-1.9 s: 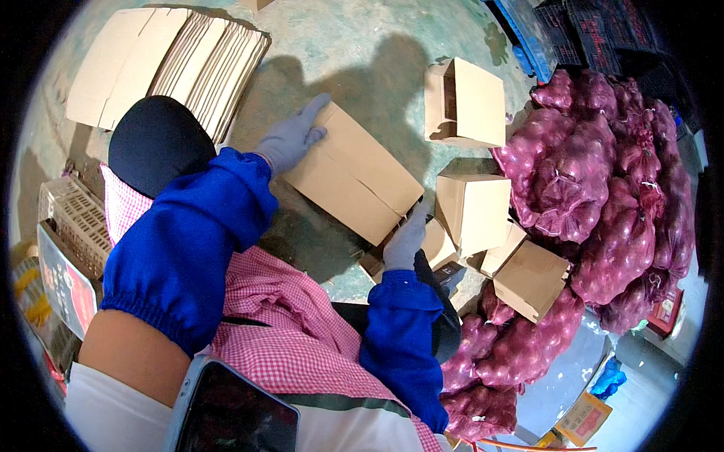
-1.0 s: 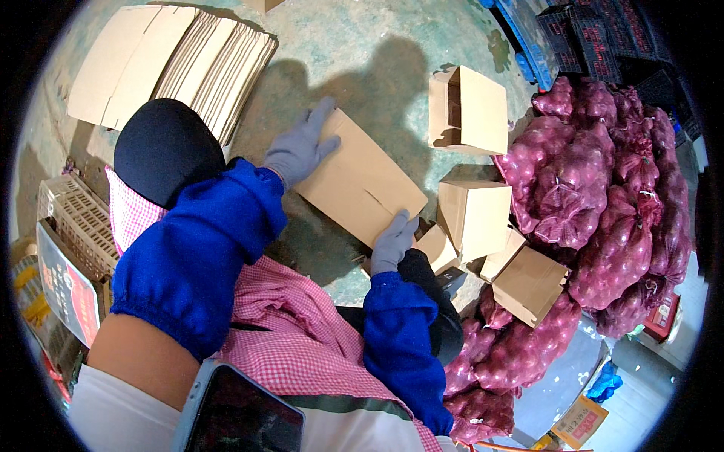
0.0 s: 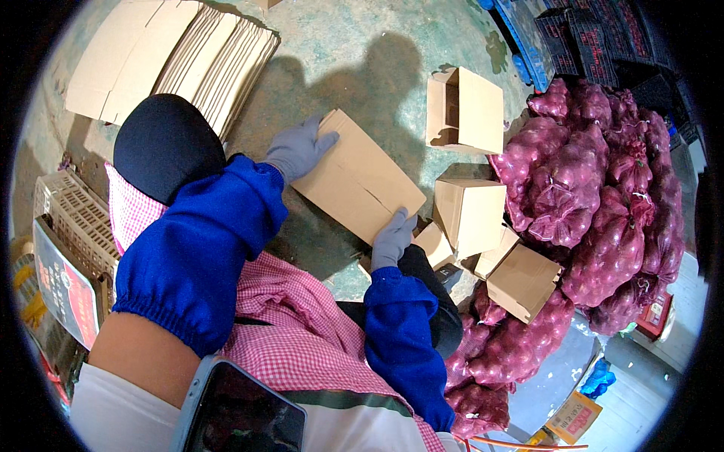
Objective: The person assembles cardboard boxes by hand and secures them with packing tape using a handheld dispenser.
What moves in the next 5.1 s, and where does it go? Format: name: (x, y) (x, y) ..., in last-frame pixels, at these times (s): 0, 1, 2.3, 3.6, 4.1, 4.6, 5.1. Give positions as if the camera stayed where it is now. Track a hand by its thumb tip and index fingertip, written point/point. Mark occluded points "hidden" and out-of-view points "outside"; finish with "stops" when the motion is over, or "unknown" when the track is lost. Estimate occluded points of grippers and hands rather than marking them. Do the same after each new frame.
brown cardboard box: (356, 179) (357, 178) (420, 182) (396, 167) (393, 173) (395, 172) (379, 172)
black handheld tape dispenser: (448, 277) (448, 277) (448, 277) (448, 277) (448, 277) (478, 222) (438, 176)
left hand: (333, 136)/(320, 114) (331, 129)/(320, 127) (372, 142)/(362, 140) (380, 202)/(419, 159) (375, 211)/(413, 167) (379, 210)/(411, 154) (403, 186)/(412, 145)
right hand: (404, 209)/(412, 211) (404, 209)/(411, 211) (477, 205)/(480, 198) (472, 287)/(471, 285) (444, 281)/(441, 284) (496, 235)/(486, 224) (455, 190)/(439, 186)

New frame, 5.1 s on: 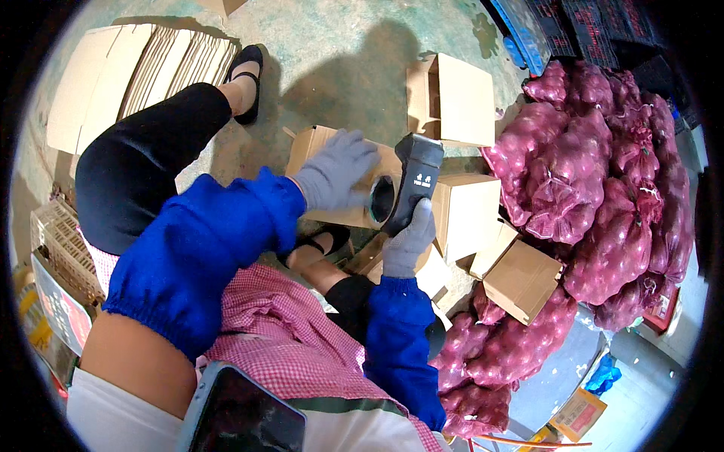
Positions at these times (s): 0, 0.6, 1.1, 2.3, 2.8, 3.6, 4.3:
brown cardboard box: (348, 181) (360, 191) (360, 191) (360, 191) (360, 205) (363, 183) (370, 181)
black handheld tape dispenser: (407, 186) (410, 189) (410, 181) (396, 190) (394, 192) (391, 185) (354, 299)
left hand: (369, 199)/(377, 152) (427, 145)/(421, 148) (410, 138)/(412, 137) (394, 130)/(387, 130) (377, 133)/(377, 131) (342, 218)/(368, 162) (345, 203)/(369, 154)
right hand: (429, 201)/(412, 196) (425, 205)/(407, 210) (426, 203)/(410, 204) (420, 209)/(402, 215) (417, 210)/(400, 214) (415, 189)/(402, 191) (365, 314)/(355, 315)

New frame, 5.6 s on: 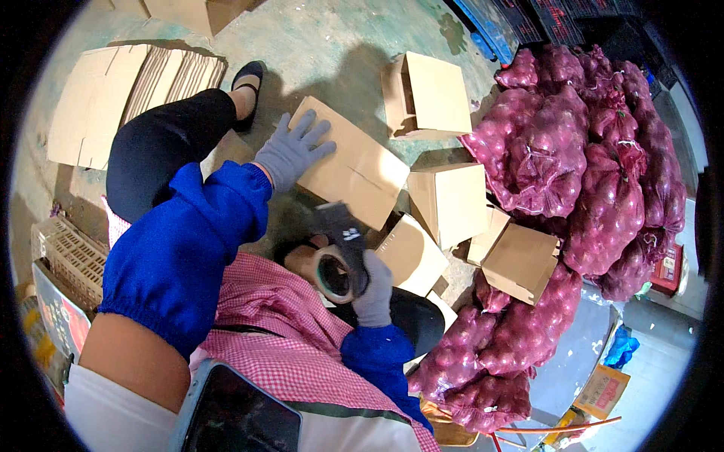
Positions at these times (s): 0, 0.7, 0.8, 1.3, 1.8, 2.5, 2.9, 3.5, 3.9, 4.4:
brown cardboard box: (343, 163) (317, 158) (317, 158) (317, 158) (317, 158) (319, 164) (325, 153) (328, 157) (340, 167) (344, 171)
black handheld tape dispenser: (342, 253) (384, 259) (379, 256) (400, 219) (376, 200) (375, 201) (373, 199) (375, 204) (423, 264) (392, 250)
left hand: (306, 162)/(332, 140) (376, 209)/(363, 224) (359, 213)/(349, 216) (266, 96)/(265, 100) (268, 85)/(266, 88) (267, 135)/(259, 135) (312, 112)/(307, 96) (312, 114)/(301, 110) (313, 112)/(301, 113) (313, 114)/(299, 116)
right hand: (371, 255)/(355, 251) (422, 271)/(397, 250) (414, 269)/(394, 252) (422, 229)/(422, 235) (396, 202)/(397, 210) (395, 199)/(395, 209) (395, 196)/(394, 204) (396, 204)/(395, 212) (439, 270)/(442, 276) (399, 244)/(409, 255)

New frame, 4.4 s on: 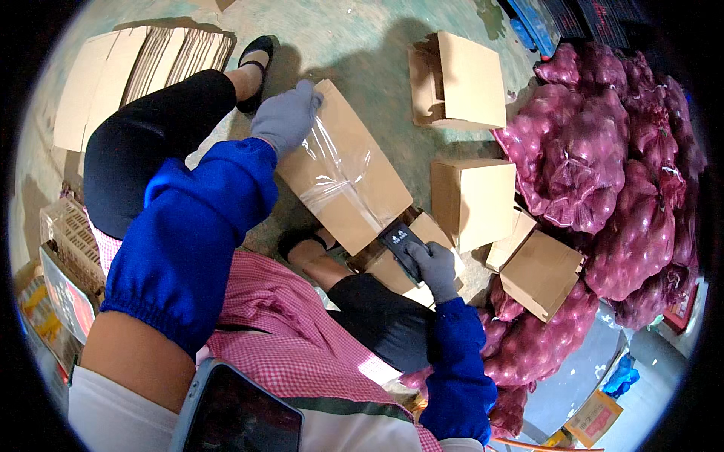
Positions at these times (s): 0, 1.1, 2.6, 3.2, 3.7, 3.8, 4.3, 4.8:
brown cardboard box: (343, 168) (321, 147) (342, 193) (345, 164) (330, 185) (336, 189) (517, 216) (486, 195)
black handheld tape dispenser: (404, 250) (413, 268) hidden hidden (423, 272) stops
left hand: (317, 96)/(303, 98) (288, 72)/(277, 75) (289, 146)/(292, 136) (267, 112)/(276, 107) (275, 174)/(266, 154) (272, 175)/(273, 160) (348, 118)/(359, 87) (294, 44)/(301, 46)
right hand: (411, 247)/(421, 259) (431, 240)/(445, 235) (410, 251)/(428, 228) (451, 253)/(430, 237) (385, 227)/(399, 229) (377, 229)/(385, 233) (502, 281)/(495, 275) (463, 266)/(462, 256)

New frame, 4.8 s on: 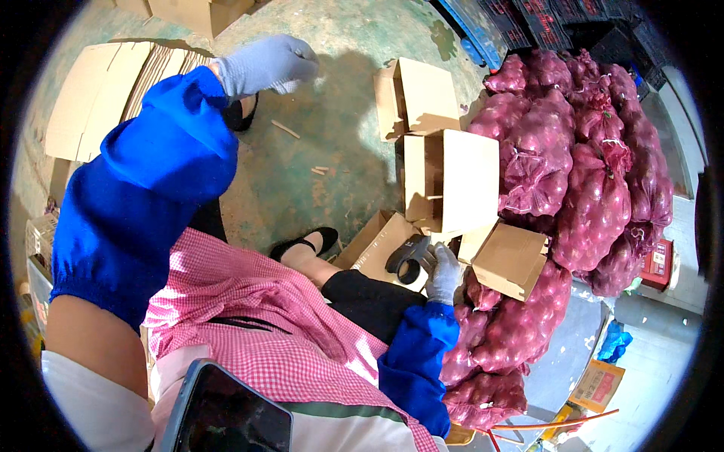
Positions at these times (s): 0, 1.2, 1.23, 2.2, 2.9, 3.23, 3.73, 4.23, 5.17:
left hand: (311, 70)/(311, 72) (327, 114)/(325, 102) (327, 115)/(325, 104) (348, 132)/(358, 120) (366, 167)/(364, 154) (354, 252)/(345, 256) (332, 77)/(325, 83) (309, 99)/(307, 89) (305, 117)/(301, 112)
right hand: (440, 249)/(437, 243) (416, 236)/(413, 238) (416, 237)/(413, 239) (435, 248)/(430, 246) (448, 259)/(443, 255) (445, 257)/(422, 248) (323, 283)/(329, 274) (343, 298)/(347, 299) (337, 344)/(343, 341)

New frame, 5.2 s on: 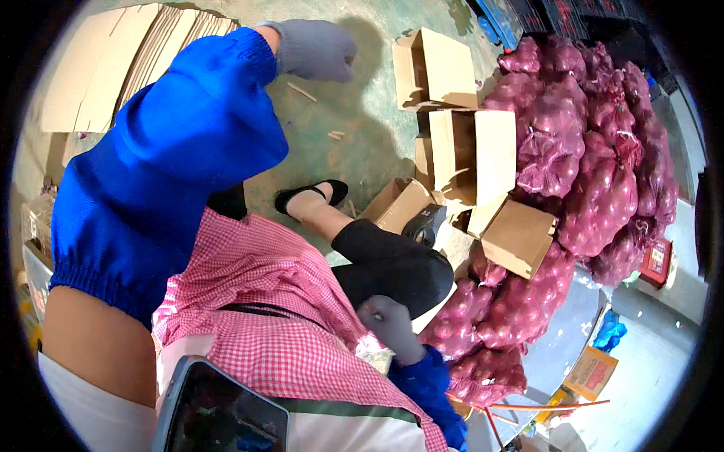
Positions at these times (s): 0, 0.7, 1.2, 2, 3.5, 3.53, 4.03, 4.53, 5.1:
left hand: (348, 74)/(340, 69) (345, 80)/(339, 71) (346, 86)/(341, 74) (352, 93)/(343, 83) (352, 115)/(344, 103) (356, 118)/(348, 105) (353, 117)/(349, 105) (356, 115)/(351, 101) (330, 107)/(324, 95)
right hand: (359, 315)/(365, 312) (387, 323)/(380, 317) (342, 258)/(337, 252) (309, 203)/(312, 197) (517, 330)/(519, 305) (507, 306)/(501, 284) (440, 204)/(432, 187) (434, 200)/(444, 189) (444, 248)/(433, 240)

